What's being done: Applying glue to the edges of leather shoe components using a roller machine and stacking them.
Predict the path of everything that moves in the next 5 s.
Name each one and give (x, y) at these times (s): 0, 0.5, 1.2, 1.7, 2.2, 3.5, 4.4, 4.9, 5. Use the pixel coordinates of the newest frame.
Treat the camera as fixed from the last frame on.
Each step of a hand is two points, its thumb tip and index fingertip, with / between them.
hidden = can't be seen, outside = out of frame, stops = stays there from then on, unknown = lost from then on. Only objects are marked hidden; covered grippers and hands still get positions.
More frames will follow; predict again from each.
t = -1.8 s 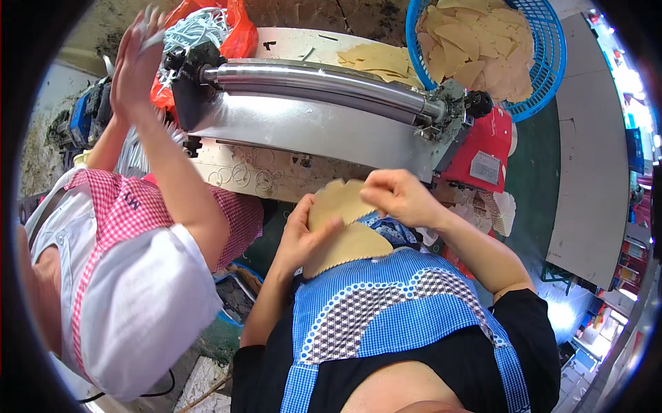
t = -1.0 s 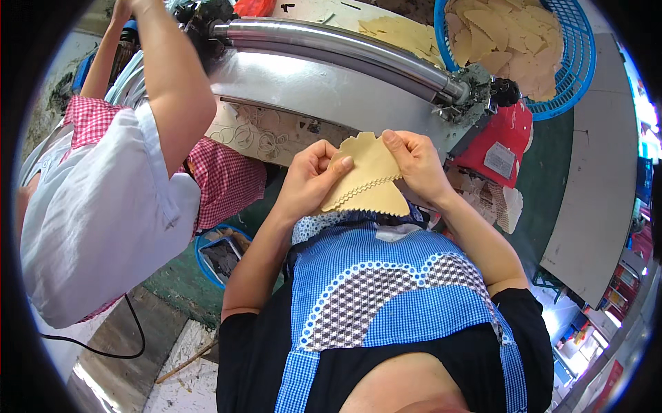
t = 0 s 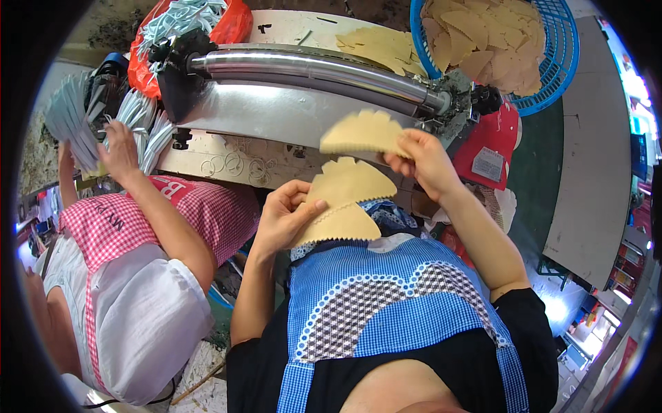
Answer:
small stack of tan leather pieces: (346, 201) (335, 186) (336, 188) (324, 190) hidden hidden hidden hidden hidden
tan serrated leather piece: (354, 182) (382, 103) hidden hidden hidden hidden hidden hidden hidden
tan serrated leather piece: hidden (339, 180) (391, 108) hidden hidden hidden hidden hidden hidden
tan serrated leather piece: hidden hidden (341, 185) (379, 120) (383, 45) hidden hidden hidden hidden
tan serrated leather piece: hidden hidden hidden (324, 190) (377, 102) hidden hidden hidden hidden
left hand: (324, 200)/(321, 193) (314, 184)/(313, 179) (317, 185)/(313, 191) (305, 170)/(300, 192) (304, 162)/(306, 158) (310, 190)/(307, 188) (344, 196)/(343, 174) (343, 192)/(340, 170) (340, 193)/(337, 173)
right hand: (397, 140)/(386, 145) (405, 117)/(393, 116) (390, 126)/(376, 126) (402, 136)/(395, 139) (405, 116)/(392, 122) (428, 31)/(424, 36) (379, 197)/(384, 182) (374, 199)/(385, 183) (372, 202)/(381, 186)

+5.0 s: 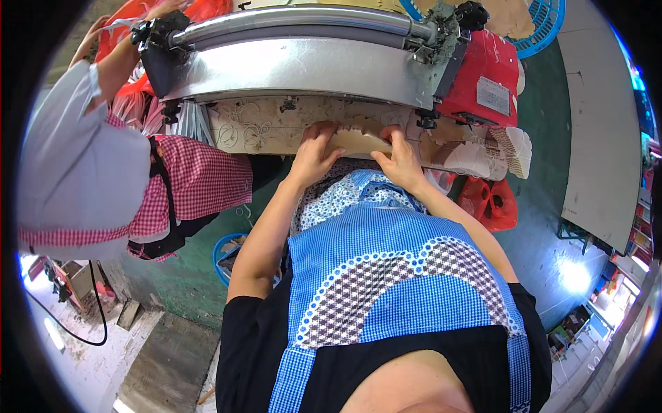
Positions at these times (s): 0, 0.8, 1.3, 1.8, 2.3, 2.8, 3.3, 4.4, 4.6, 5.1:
thick stack of tan and white leather pieces: (358, 141) (334, 117) (316, 124) (281, 137) (285, 132) (281, 152) (346, 151) (327, 152) (325, 146) (329, 158)
tan serrated leather piece: hidden hidden (328, 107) (364, 67) hidden hidden hidden hidden hidden hidden
tan serrated leather piece: hidden hidden hidden hidden hidden hidden hidden (327, 125) (325, 121) (326, 102)
left hand: (340, 148)/(334, 126) (332, 136)/(301, 130) (302, 135)/(302, 125) (272, 147)/(273, 146) (304, 137)/(287, 127) (258, 171)/(257, 152) (324, 159)/(318, 131) (302, 144)/(308, 139) (302, 135)/(310, 134) (301, 142)/(306, 130)
right hand: (375, 153)/(383, 137) (359, 127)/(360, 118) (365, 100)/(357, 73) (399, 73)/(394, 77) (309, 158)/(304, 99) (414, 73)/(400, 69) (404, 110)/(382, 117) (381, 50)/(366, 54) (350, 107)/(350, 101) (379, 69)/(368, 74)

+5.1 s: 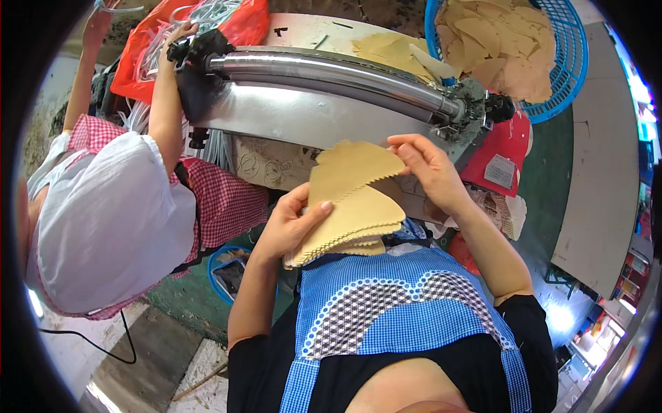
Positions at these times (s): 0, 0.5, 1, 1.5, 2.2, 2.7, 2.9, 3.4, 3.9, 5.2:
thick stack of tan and white leather pieces: (350, 219) (345, 209) (345, 217) (344, 209) (347, 217) (349, 208) (351, 201) (351, 195) (340, 198) (344, 231)
tan serrated leather piece: hidden (347, 179) (393, 113) hidden hidden hidden hidden hidden hidden hidden
tan serrated leather piece: hidden hidden (350, 176) (414, 116) hidden hidden hidden hidden hidden hidden
tan serrated leather piece: hidden hidden hidden (347, 186) (360, 160) hidden hidden hidden hidden hidden
tan serrated leather piece: hidden hidden hidden hidden (353, 206) (365, 151) (399, 110) hidden hidden hidden
left hand: (329, 204)/(331, 189) (332, 187)/(336, 187) (335, 202)/(332, 190) (332, 194)/(325, 191) (335, 199)/(328, 188) (339, 193)/(330, 178) (342, 192)/(332, 172) (346, 197)/(338, 177) (340, 196)/(325, 152) (337, 240)/(328, 229)
right hand: (405, 144)/(393, 144) (371, 166)/(366, 163) (415, 130)/(405, 130) (414, 127)/(405, 128) (396, 158)/(393, 159) (400, 154)/(398, 154) (419, 128)/(409, 132) (399, 174)/(398, 168) (374, 167)/(371, 151) (393, 204)/(387, 197)

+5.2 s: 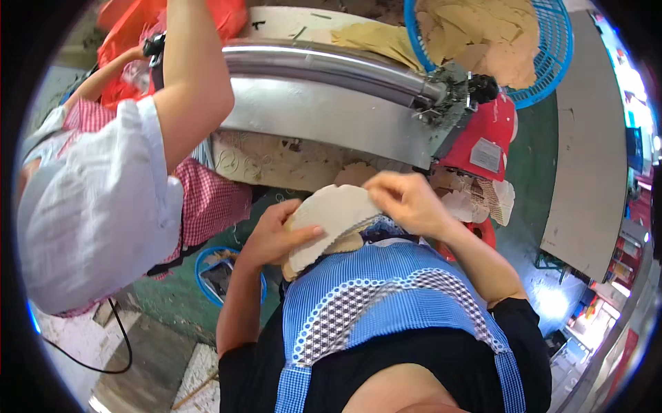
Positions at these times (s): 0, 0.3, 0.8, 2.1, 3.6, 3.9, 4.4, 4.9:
thick stack of tan and white leather pieces: (329, 222) (314, 218) (310, 219) (313, 225) (330, 201) (330, 211) (341, 199) (338, 191)
tan serrated leather piece: hidden hidden hidden hidden (329, 178) (351, 147) hidden hidden
tan serrated leather piece: hidden hidden hidden hidden hidden (330, 202) (332, 158) hidden
left hand: (322, 231)/(313, 220) (305, 225)/(301, 214) (309, 232)/(300, 223) (334, 246)/(319, 208) (311, 192)/(307, 183) (315, 200)/(309, 183) (325, 178)/(316, 169) (326, 179)/(316, 171)
right hand: (379, 191)/(372, 185) (446, 47)/(442, 41) (390, 69)/(386, 60) (330, 255)/(330, 206) (385, 117)/(372, 117) (387, 152)/(380, 157) (370, 151)/(371, 152) (361, 162)/(363, 158)

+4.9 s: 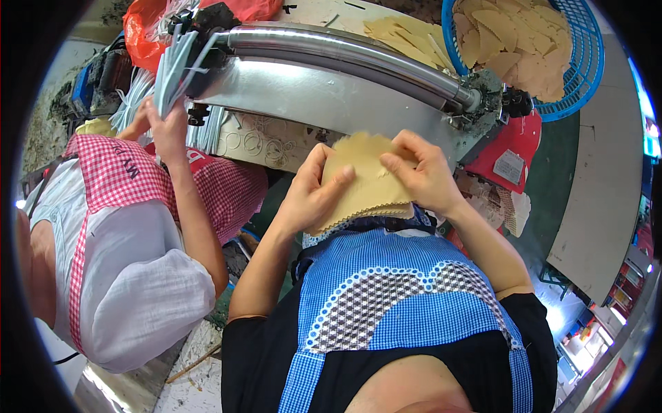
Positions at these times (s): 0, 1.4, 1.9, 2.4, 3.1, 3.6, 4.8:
thick stack of tan and white leather pieces: (362, 186) (369, 204) (367, 211) (363, 211) (347, 200) stops
white-backed leather piece: hidden (386, 187) (386, 190) (361, 168) (378, 104) (423, 34) (420, 46)
tan serrated leather piece: hidden hidden hidden hidden (346, 181) (395, 126) (386, 49)
left hand: (352, 174)/(342, 163) (358, 184)/(350, 170) (352, 187)/(349, 172) (348, 187)/(339, 185) (335, 193)/(326, 189) (326, 181)/(320, 184) (320, 184)/(314, 192)
right hand: (388, 160)/(390, 156) (403, 156)/(407, 175) (407, 158)/(408, 178) (388, 171)/(390, 171) (393, 142)/(396, 132) (416, 137)/(406, 138) (441, 45)/(450, 36)

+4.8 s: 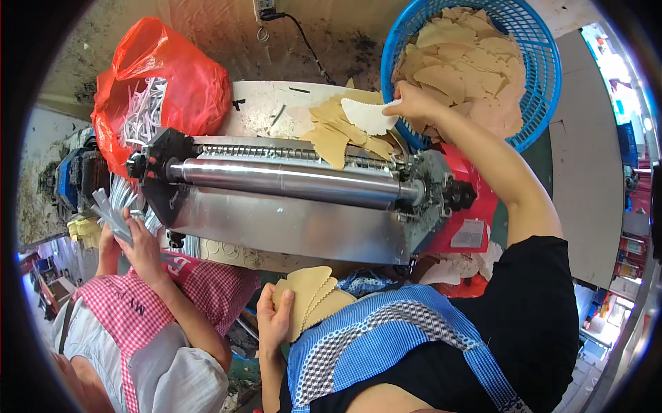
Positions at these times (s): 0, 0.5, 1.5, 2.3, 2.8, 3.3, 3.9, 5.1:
thick stack of tan and white leather pieces: (312, 297) (318, 294) (314, 301) (315, 299) (312, 297) (326, 308) (331, 319) (337, 291)
tan serrated leather piece: (305, 286) (312, 283) (310, 291) (310, 290) (304, 288) (304, 263) hidden hidden
tan serrated leather piece: hidden hidden hidden hidden hidden (335, 287) (325, 270) hidden
left hand: (291, 290)/(288, 295) (296, 285)/(292, 291) (296, 295)/(290, 301) (296, 293)/(290, 300) (298, 301)/(286, 299) (306, 299)/(303, 276) (316, 310)/(307, 290) (310, 289)/(303, 283)
right hand: (387, 113)/(396, 98) (364, 130)/(374, 127) (321, 127)/(308, 126) (368, 146)/(361, 131) (342, 141)/(342, 134) (347, 263)/(348, 251) (357, 260)/(357, 258) (292, 142)/(301, 135)

